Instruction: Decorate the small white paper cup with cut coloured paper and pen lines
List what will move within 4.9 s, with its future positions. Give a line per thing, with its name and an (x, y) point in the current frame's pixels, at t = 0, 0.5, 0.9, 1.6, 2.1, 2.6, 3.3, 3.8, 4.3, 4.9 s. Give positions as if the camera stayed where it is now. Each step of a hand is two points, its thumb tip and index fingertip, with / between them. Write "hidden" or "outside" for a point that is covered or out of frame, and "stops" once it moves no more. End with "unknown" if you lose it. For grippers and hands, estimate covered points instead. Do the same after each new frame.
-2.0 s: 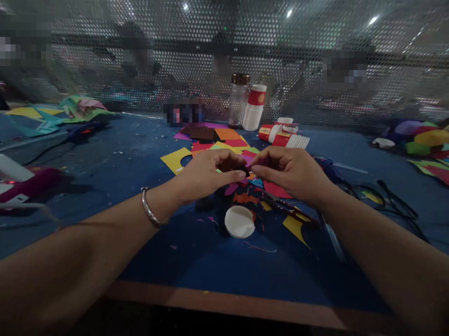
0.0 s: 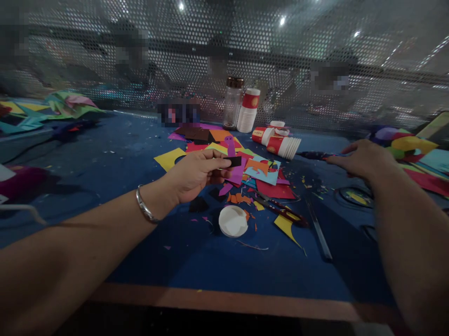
purple and black paper cutout: (233, 155) (233, 156) (231, 156) (230, 157) (230, 157) (228, 150) (225, 142) (227, 144) (225, 144) (214, 141)
dark blue hot glue gun: (326, 157) (309, 134) (281, 139) (279, 139) (278, 138) (279, 137) (290, 131) (339, 145) (310, 160) (313, 165)
right hand: (326, 157)/(335, 159) (310, 145)/(329, 136) (286, 153)/(298, 144) (284, 153)/(293, 151) (285, 151)/(293, 153) (286, 150)/(294, 154) (293, 143)/(307, 146) (339, 149)/(353, 150) (303, 158)/(315, 160) (225, 193)/(223, 187)

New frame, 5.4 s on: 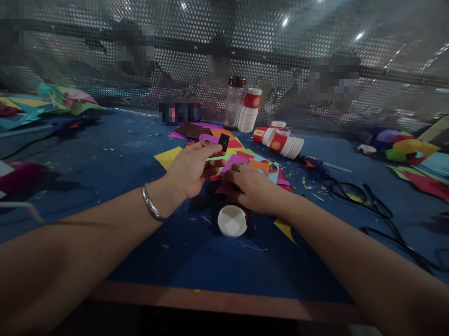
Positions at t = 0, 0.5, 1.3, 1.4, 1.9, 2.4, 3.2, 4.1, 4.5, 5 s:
purple and black paper cutout: (218, 141) (218, 140) (218, 143) (217, 143) (221, 148) (229, 157) (233, 161) (237, 161) (237, 160) (232, 167)
small pointed purple paper piece: hidden hidden hidden hidden (247, 164) (243, 157) stops
left hand: (220, 147)/(217, 148) (221, 146)/(216, 148) (224, 148)/(221, 149) (224, 149)/(220, 150) (228, 157)/(222, 153) (238, 165)/(229, 162) (245, 174)/(233, 167) (243, 165)/(240, 166) (244, 164)/(241, 166) (239, 156)/(236, 163)
right hand: (225, 189)/(224, 187) (222, 186)/(221, 186) (223, 188)/(220, 187) (228, 185)/(223, 183) (245, 165)/(249, 162) (246, 157)/(251, 157) stops

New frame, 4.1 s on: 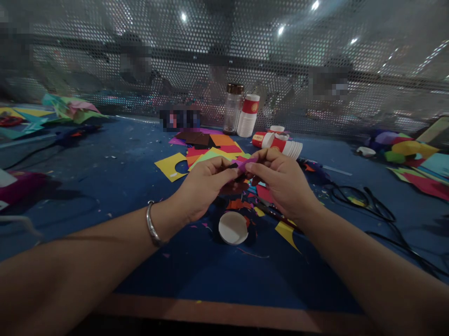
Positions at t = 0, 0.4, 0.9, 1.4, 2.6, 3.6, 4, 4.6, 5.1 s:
small white paper cup: (233, 228) (233, 228) (233, 228) (233, 228) (233, 228) (233, 228) (233, 228) (233, 231) (237, 205)
purple and black paper cutout: (237, 167) (237, 166) (232, 174) (235, 169) (233, 166) (231, 168) (232, 168) (247, 157) (246, 158)
left hand: (243, 171)/(239, 173) (243, 170)/(241, 172) (239, 163)/(236, 169) (241, 170)/(234, 170) (228, 172)/(237, 154) (242, 178)/(232, 156) (245, 179)/(233, 155) (245, 221)/(234, 197) (239, 220)/(233, 196)
right hand: (243, 166)/(250, 164) (244, 166)/(250, 164) (245, 165)/(251, 163) (243, 166)/(251, 164) (243, 166)/(250, 174) (235, 173)/(243, 178) (234, 173)/(245, 180) (255, 160)/(261, 169) (254, 163)/(265, 171)

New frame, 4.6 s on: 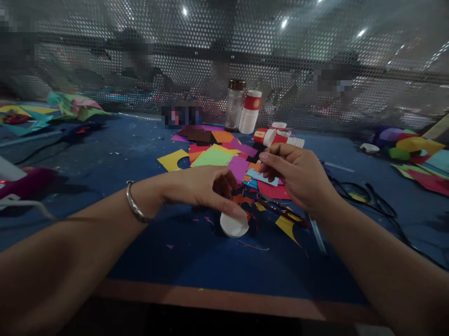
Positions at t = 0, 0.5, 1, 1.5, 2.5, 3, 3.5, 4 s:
small white paper cup: (234, 224) (238, 199) (235, 171) stops
purple and black paper cutout: (248, 152) (247, 153) (238, 169) (234, 174) stops
left hand: (246, 214)/(235, 192) (240, 214)/(234, 191) (243, 187)/(237, 162) (242, 190)/(241, 164) (240, 185)/(238, 163) stops
right hand: (256, 155)/(262, 164) (255, 158)/(265, 166) (241, 173)/(256, 178) (239, 176)/(256, 187) (245, 179)/(265, 188) (247, 182)/(266, 191) (249, 183)/(268, 191) (250, 184)/(268, 191)

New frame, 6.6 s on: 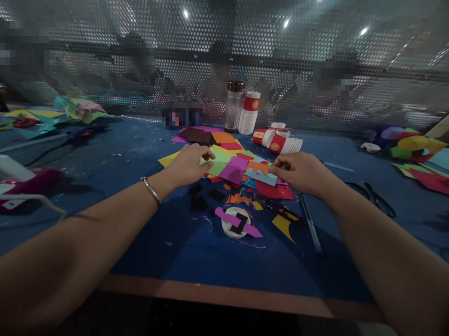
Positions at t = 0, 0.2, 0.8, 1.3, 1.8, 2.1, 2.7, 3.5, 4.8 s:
light green paper sheet: (217, 162) (215, 161) (209, 150) (217, 157) stops
yellow rectangular paper sheet: hidden hidden hidden hidden hidden (225, 139) (213, 132) (217, 115) (264, 155)
left hand: (213, 164)/(213, 161) (215, 170)/(206, 155) (203, 157)/(200, 152) (200, 154)/(197, 158) (212, 151)/(212, 151) (212, 135)/(212, 134) (206, 124)/(207, 120) (209, 109)/(213, 110) (236, 243)/(231, 212)
right hand: (269, 170)/(274, 177) (270, 169)/(275, 177) (269, 170)/(274, 177) (270, 170)/(274, 178) (269, 171)/(275, 178) (270, 170)/(275, 178) (270, 170)/(274, 177) (268, 163)/(273, 171) (269, 153)/(283, 156)

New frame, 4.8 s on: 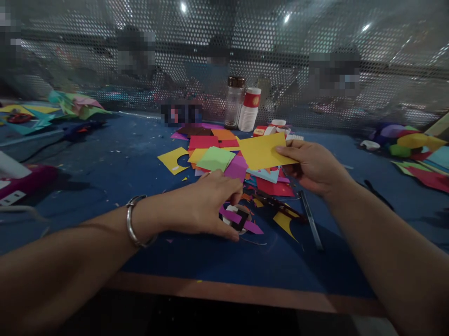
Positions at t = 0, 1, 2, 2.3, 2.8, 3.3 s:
small white paper cup: (237, 220) hidden hidden (239, 172) (243, 174) (232, 190)
small pointed purple paper piece: (253, 228) hidden hidden hidden hidden (245, 205)
yellow rectangular paper sheet: (265, 151) (248, 166) (231, 163) (246, 163) (249, 180) (233, 206)
left hand: (236, 240)/(232, 209) (241, 191)/(244, 165) (247, 171)/(244, 171) (241, 188)/(248, 177) (245, 175)/(247, 177) (237, 186)/(231, 186)
right hand: (271, 149)/(284, 152) (249, 161)/(263, 164) (243, 177)/(239, 171) (244, 174)/(245, 173) (243, 169)/(253, 171) (260, 158)/(269, 168)

